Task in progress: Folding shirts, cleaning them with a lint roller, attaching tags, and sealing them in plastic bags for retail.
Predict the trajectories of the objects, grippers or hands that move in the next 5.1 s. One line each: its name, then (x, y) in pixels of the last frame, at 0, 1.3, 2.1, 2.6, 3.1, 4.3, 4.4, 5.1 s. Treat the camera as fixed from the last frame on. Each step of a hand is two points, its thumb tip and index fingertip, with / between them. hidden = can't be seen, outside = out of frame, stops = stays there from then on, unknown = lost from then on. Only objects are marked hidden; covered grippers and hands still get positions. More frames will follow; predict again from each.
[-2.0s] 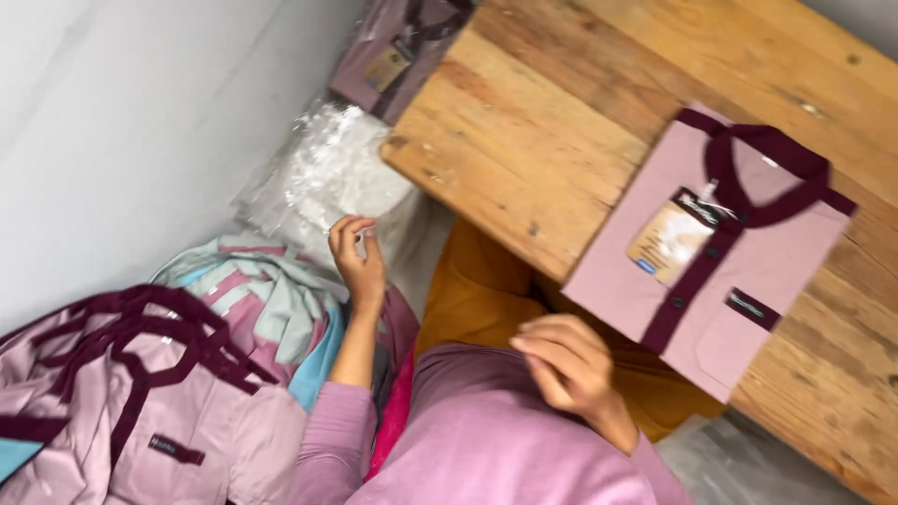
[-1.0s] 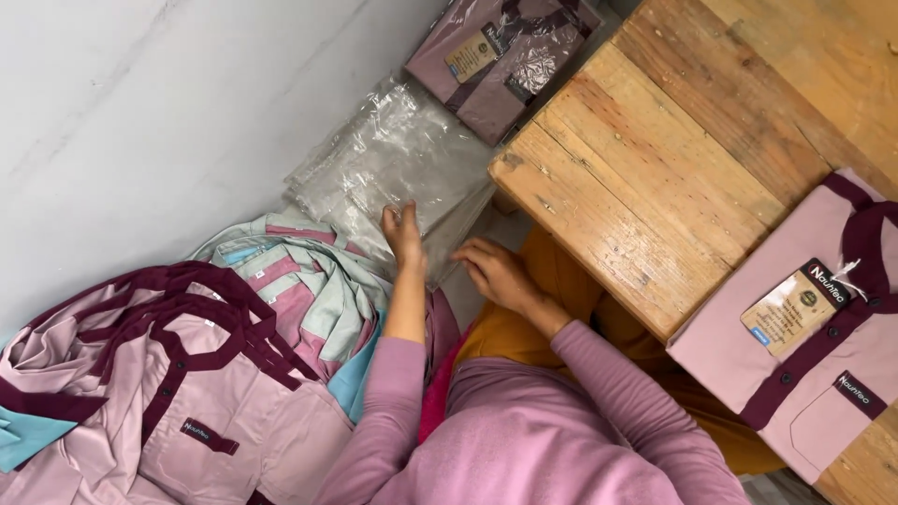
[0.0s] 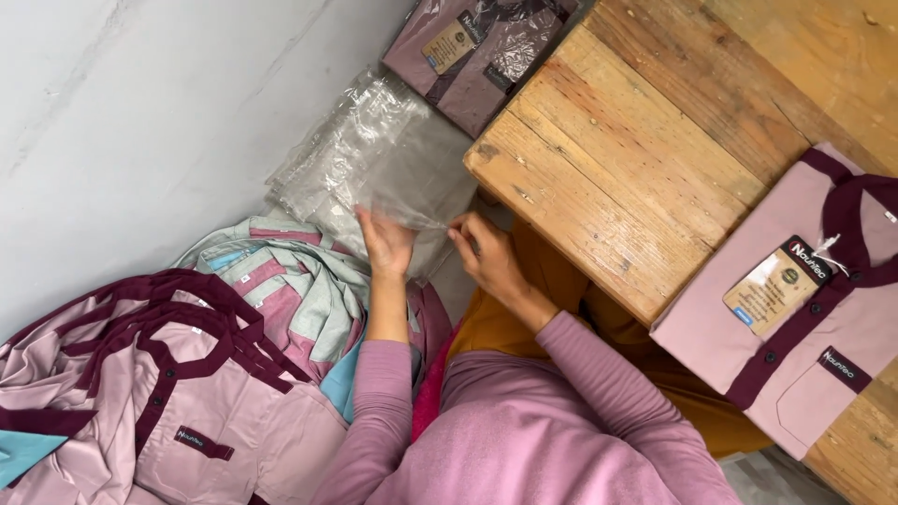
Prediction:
folded pink shirt with maroon collar: (793, 299) (793, 299) (793, 299) (793, 299) (793, 299) (793, 299) (793, 299) (831, 358)
clear plastic bag: (400, 171) (877, 211) outside (803, 199) (794, 199) (860, 178) (811, 175) (841, 175)
left hand: (349, 203)/(377, 190) (502, 168)/(478, 191) outside (726, 153)/(778, 149) (723, 159)/(756, 134) outside outside (761, 374)/(835, 414)
right hand: (450, 234)/(467, 244) (855, 349)/(861, 337) outside (765, 226)/(781, 184) (753, 264)/(761, 276) outside outside (802, 498)/outside

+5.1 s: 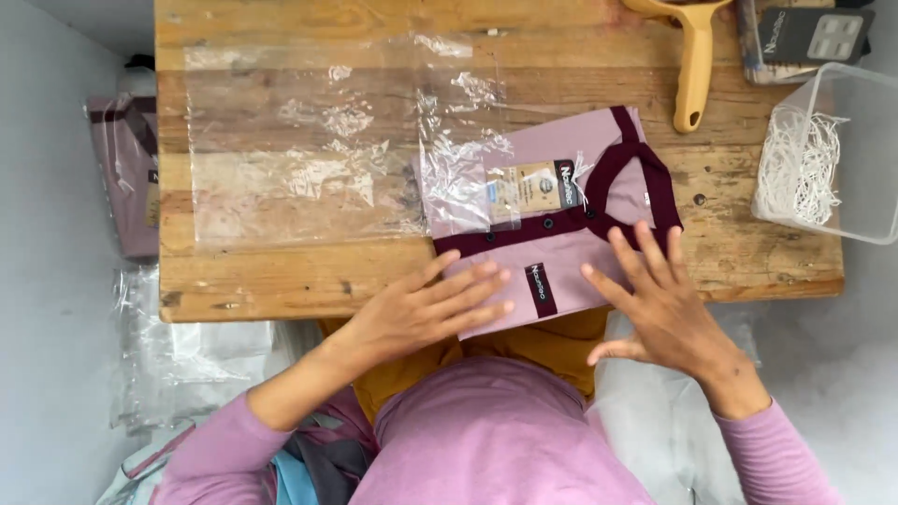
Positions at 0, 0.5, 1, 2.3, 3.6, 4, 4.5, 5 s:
folded pink shirt with maroon collar: (550, 222) (546, 279) (540, 276) (536, 278) (481, 157) (470, 153) (467, 181) (481, 175)
clear plastic bag: (348, 137) (348, 137) (345, 129) (469, 123) (496, 176) (491, 174) (494, 190) (502, 183)
left hand: (466, 300)/(512, 296) (467, 316)/(490, 303) (500, 189)/(495, 151) (432, 234)/(445, 219) (568, 309)/(580, 307) (531, 326)/(581, 351) (381, 219)/(359, 184) (350, 113)/(345, 78)
right hand: (586, 353)/(589, 258) (605, 341)/(600, 324) (589, 310)/(609, 298) (619, 312)/(637, 323) (543, 163)/(494, 148) (464, 255)/(458, 199) (478, 309)/(465, 240) (490, 304)/(462, 265)

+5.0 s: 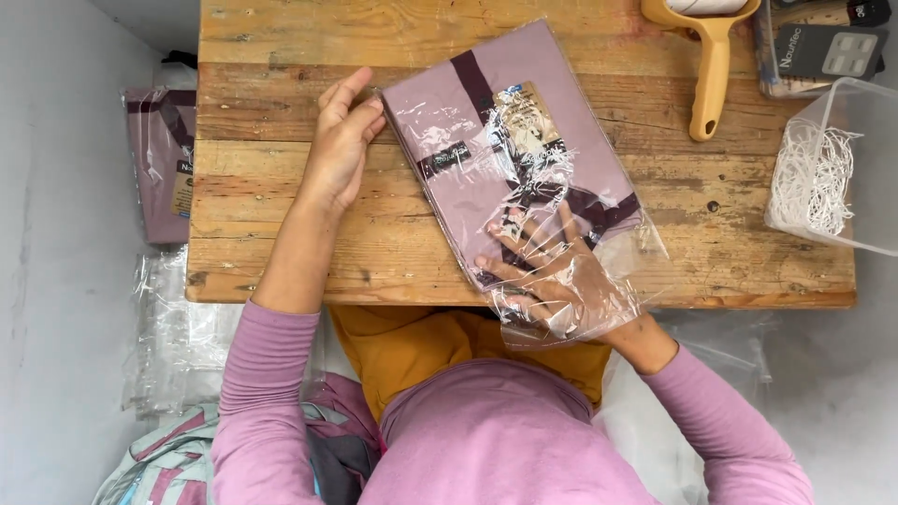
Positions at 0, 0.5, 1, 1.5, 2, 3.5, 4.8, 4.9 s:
folded pink shirt with maroon collar: (508, 157) (534, 149) stops
left hand: (378, 106)/(375, 74) (442, 108)/(442, 74) (477, 105)/(477, 62) (508, 130)/(491, 62) (518, 226)/(530, 179) (460, 149)/(455, 106) (436, 328)/(458, 283) (432, 308)/(449, 286)
right hand: (502, 296)/(478, 256) (500, 281)/(477, 256) (690, 329)/(624, 340) (514, 189)/(505, 118) (618, 212)/(636, 164) (563, 341)/(534, 322) (577, 320)/(575, 280) (580, 311)/(575, 289)

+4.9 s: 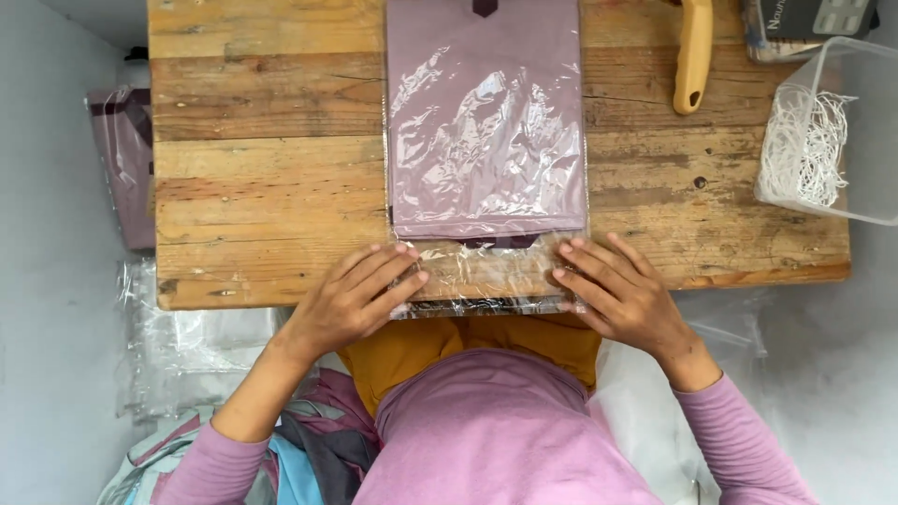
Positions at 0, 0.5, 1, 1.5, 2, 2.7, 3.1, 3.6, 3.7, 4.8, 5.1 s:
folded pink shirt with maroon collar: (485, 115) (485, 115) (485, 115) (485, 115) (482, 141) (489, 166) (489, 166) (492, 172) (493, 185) (54, 166) (127, 175)
clear plastic bag: (487, 147) (484, 122) (484, 122) (483, 120) (481, 143) (489, 164) (489, 164) (492, 171) (494, 185) (55, 166) (127, 175)
left hand: (407, 304)/(424, 280) (407, 209)/(399, 211) (411, 189)/(408, 167) (456, 255)/(452, 191) (411, 205)/(417, 191) (416, 68)/(398, 2) (467, 85)/(446, 40) (431, 221)/(393, 180) (425, 228)/(399, 205) (148, 232)/(116, 238) (170, 234)/(150, 247)
right hand: (559, 300)/(553, 276) (588, 202)/(594, 209) (568, 187)/(589, 181) (520, 244)/(545, 172) (587, 231)/(584, 220) (544, 56)/outside (486, 107)/(510, 63) (562, 75)/(564, 27) (559, 93)/(565, 59) (127, 97)/(96, 89) (118, 134)/(88, 121)

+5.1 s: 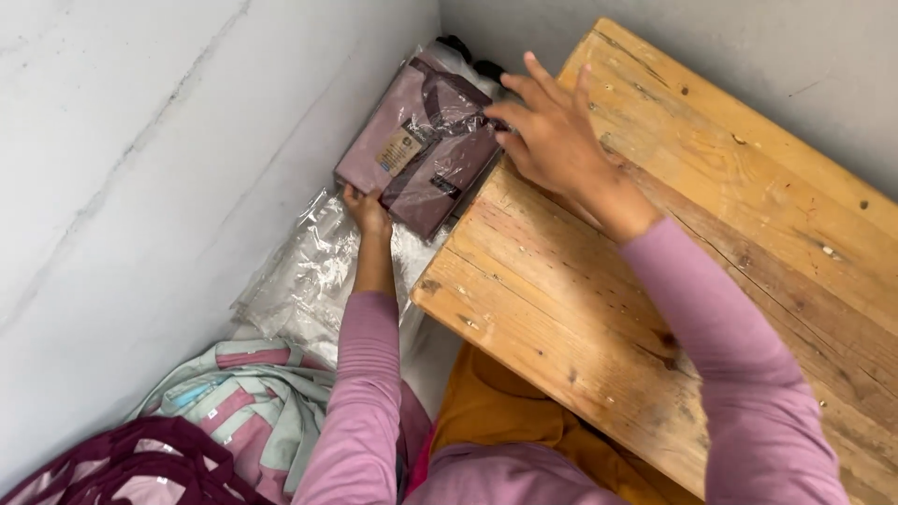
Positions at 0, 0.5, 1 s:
folded pink shirt with maroon collar: (421, 143) (303, 367) (303, 367)
clear plastic bag: (421, 143) (303, 367) (303, 367)
left hand: (375, 186)/(348, 182) (238, 470)/(228, 461) (219, 484)/(210, 496)
right hand: (496, 141)/(484, 118) (403, 453)/(404, 451) outside

